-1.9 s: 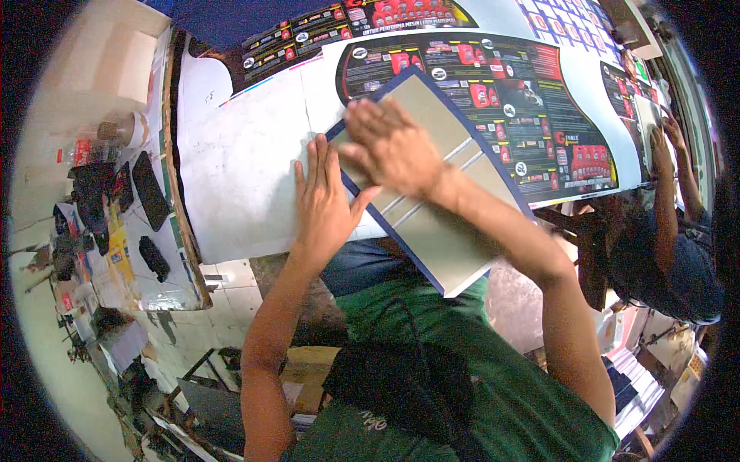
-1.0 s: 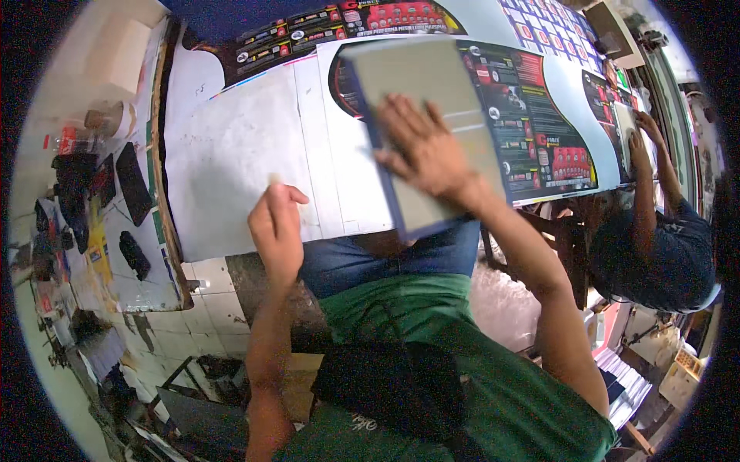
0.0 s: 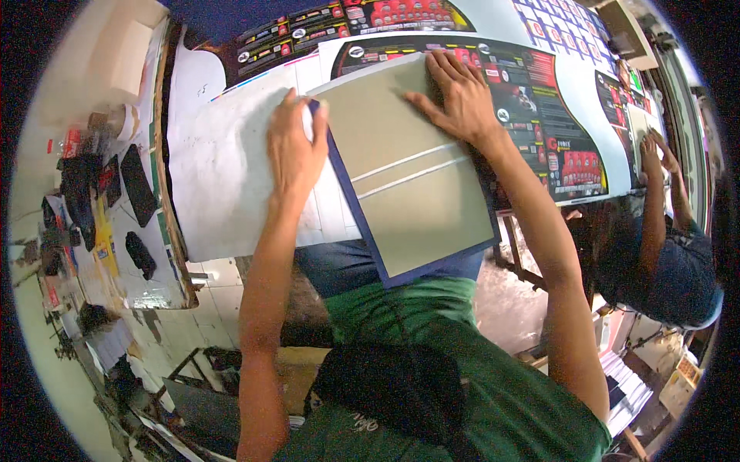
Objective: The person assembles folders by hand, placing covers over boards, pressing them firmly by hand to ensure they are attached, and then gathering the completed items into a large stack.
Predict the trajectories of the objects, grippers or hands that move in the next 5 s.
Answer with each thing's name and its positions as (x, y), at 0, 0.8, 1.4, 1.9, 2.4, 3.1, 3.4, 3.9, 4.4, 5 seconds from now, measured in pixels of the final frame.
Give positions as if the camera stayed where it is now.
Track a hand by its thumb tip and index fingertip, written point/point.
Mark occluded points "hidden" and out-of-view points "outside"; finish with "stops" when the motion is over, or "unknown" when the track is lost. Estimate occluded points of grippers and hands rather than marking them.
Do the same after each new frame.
navy folder cover with grey board lining: (407, 165) (422, 192) (440, 208) (442, 212) (439, 210) (441, 218) (443, 207) (390, 160) (374, 151) (390, 140)
left hand: (332, 113)/(306, 95) (324, 116)/(315, 117) (403, 139)/(374, 111) (396, 181)/(371, 135) (379, 190)/(360, 146) (332, 179)/(336, 196) (340, 204)/(337, 210) (258, 137)/(251, 117) (373, 176)/(346, 140) (366, 175)/(336, 141)
right hand: (411, 97)/(435, 50) (413, 86)/(439, 63) (415, 115)/(439, 47) (424, 131)/(427, 90) (426, 216)/(421, 192) (547, 231)/(535, 235) (559, 218)/(564, 195) (563, 142)/(550, 127) (348, 122)/(360, 73) (404, 253)/(414, 204)

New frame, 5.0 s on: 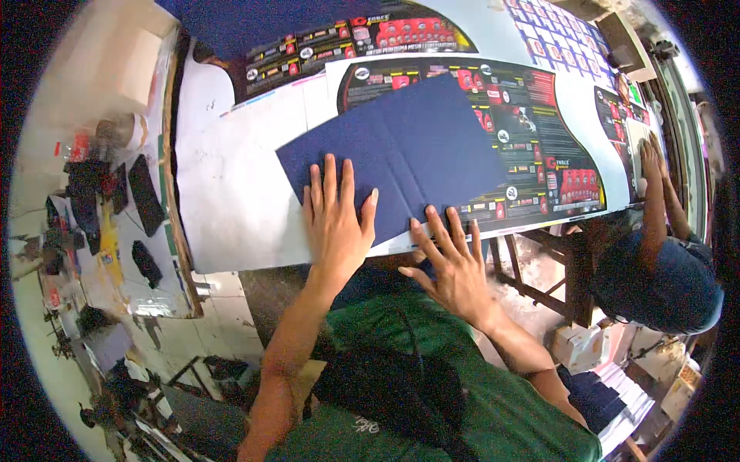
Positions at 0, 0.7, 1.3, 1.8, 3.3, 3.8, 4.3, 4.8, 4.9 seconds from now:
navy folder cover with grey board lining: (395, 162) (390, 184) outside outside stops
left hand: (370, 193)/(343, 159) (307, 206)/(298, 198) (151, 31)/(140, 40) (325, 26)/outside (348, 4)/outside outside (183, 13)/(193, 29) (156, 38)/(162, 44) (172, 43)/(176, 39)
right hand: (406, 270)/(416, 222) (473, 142)/(488, 135) outside (448, 189)/(451, 172) (449, 184)/(452, 173) (452, 184)/(454, 174) (451, 180)/(454, 174) (493, 161)/(489, 145) (561, 143)/(563, 128)

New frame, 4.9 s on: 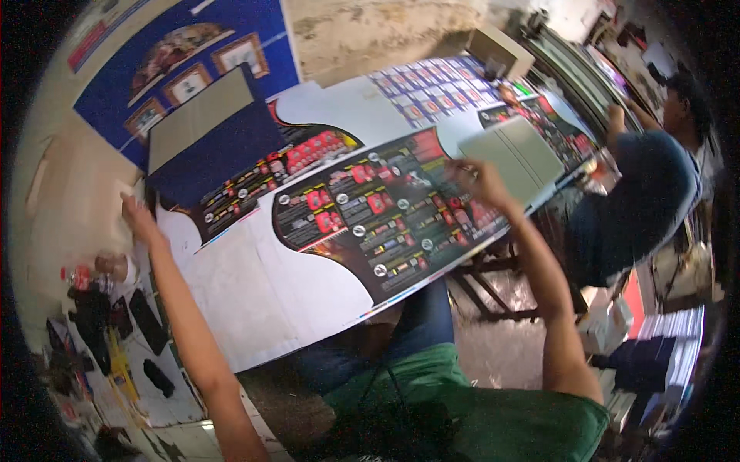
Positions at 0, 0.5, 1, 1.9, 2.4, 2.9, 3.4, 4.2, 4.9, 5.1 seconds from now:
navy folder cover with grey board lining: (515, 161) (443, 204) (410, 266) (304, 288) (315, 277) (301, 275) (304, 287) (309, 270) (307, 261) (318, 248)
left hand: (144, 190)/(145, 185) (406, 322)/(423, 321) (362, 273)/(348, 250) (332, 258)/(307, 228) (289, 285)/(267, 264) (351, 259)/(319, 224) (302, 300)/(277, 277) (295, 336)/(293, 317) (369, 276)/(350, 248) (357, 268)/(349, 254)
right hand: (464, 181)/(463, 168) (446, 235)/(461, 184) (373, 261)/(353, 213) (349, 232)/(351, 198) (298, 272)/(303, 232) (354, 230)/(356, 202) (358, 250)/(355, 227) (405, 276)/(389, 257) (389, 274)/(378, 252) (366, 266)/(353, 241)

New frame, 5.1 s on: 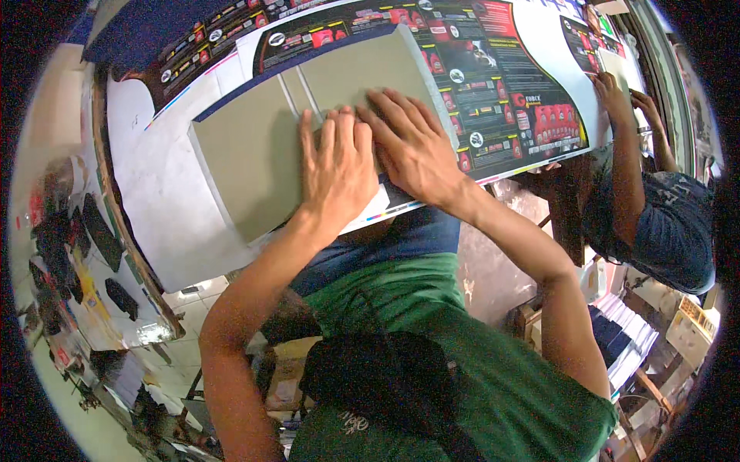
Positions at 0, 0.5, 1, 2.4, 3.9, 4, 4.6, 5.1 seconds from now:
navy folder cover with grey board lining: (320, 129) (321, 135) (313, 137) (329, 147) (328, 139) (332, 145) (366, 163) (365, 170)
left hand: (365, 146)/(357, 126) (348, 168)/(324, 116) (303, 173)/(284, 145) (266, 219)/(211, 204) (217, 106)/(207, 116) (219, 108)/(208, 116) (248, 125)/(243, 126) (331, 107)/(281, 85)
right hand: (379, 146)/(366, 109) (367, 130)/(359, 89) (310, 161)/(325, 97) (403, 128)/(425, 81) (311, 38)/(324, 14) (306, 42)/(326, 15) (306, 74)/(325, 22) (318, 80)/(309, 42)

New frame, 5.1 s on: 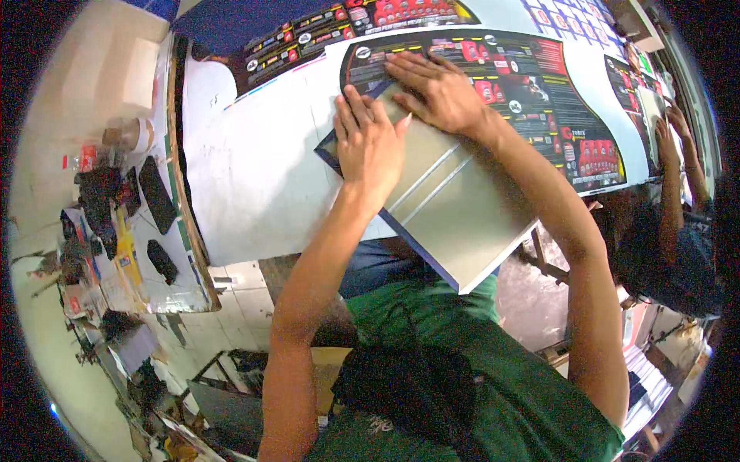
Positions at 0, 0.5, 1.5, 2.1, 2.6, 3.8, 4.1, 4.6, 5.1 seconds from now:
navy folder cover with grey board lining: (428, 182) (431, 178) (396, 192) (391, 199) (398, 195) (416, 214) (415, 213) (410, 222) (413, 217)
left hand: (404, 121)/(361, 95) (370, 178)/(329, 141) (332, 187)/(290, 163) (336, 168)/(294, 146) (306, 146)/(285, 142) (319, 154)/(311, 156) (400, 154)/(362, 121) (361, 197)/(321, 158) (352, 194)/(324, 162)
right hand: (394, 95)/(388, 61) (361, 146)/(360, 108) (380, 207)/(353, 156) (386, 135)/(412, 73) (399, 100)/(407, 77) (387, 124)/(399, 64) (389, 126)/(386, 78) (383, 137)/(388, 97) (473, 225)/(470, 218)

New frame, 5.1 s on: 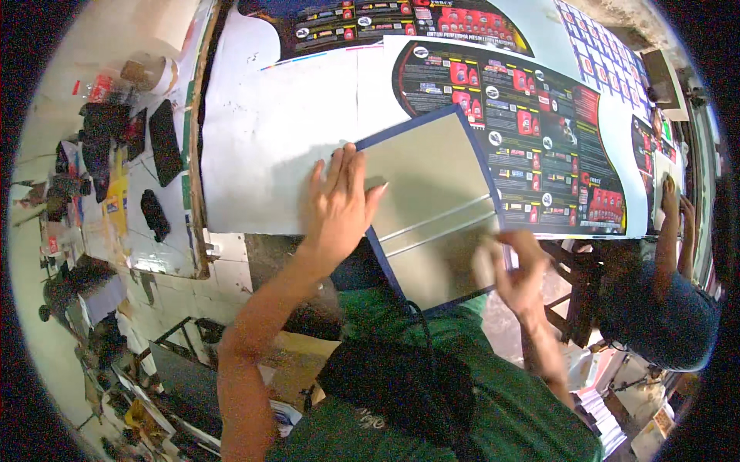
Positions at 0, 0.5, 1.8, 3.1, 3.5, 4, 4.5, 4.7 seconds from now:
navy folder cover with grey board lining: (435, 224) (438, 234) (436, 144) (446, 85) outside outside outside outside
navy folder cover with grey board lining: (667, 188) (667, 188) (667, 188) (667, 188) (667, 188) (667, 188) (624, 175) (596, 169)
left hand: (377, 187)/(358, 148) (350, 164)/(342, 165) (403, 163)/(384, 126) (292, 138)/(288, 143) outside outside (340, 116)/(353, 106) (450, 283)/(459, 277)
right hand: (489, 244)/(487, 238) (522, 278)/(509, 281) (404, 135)/(426, 95) (509, 132)/(525, 138) outside (572, 267)/(574, 261) (621, 178)/(648, 168) (573, 186)/(600, 138)

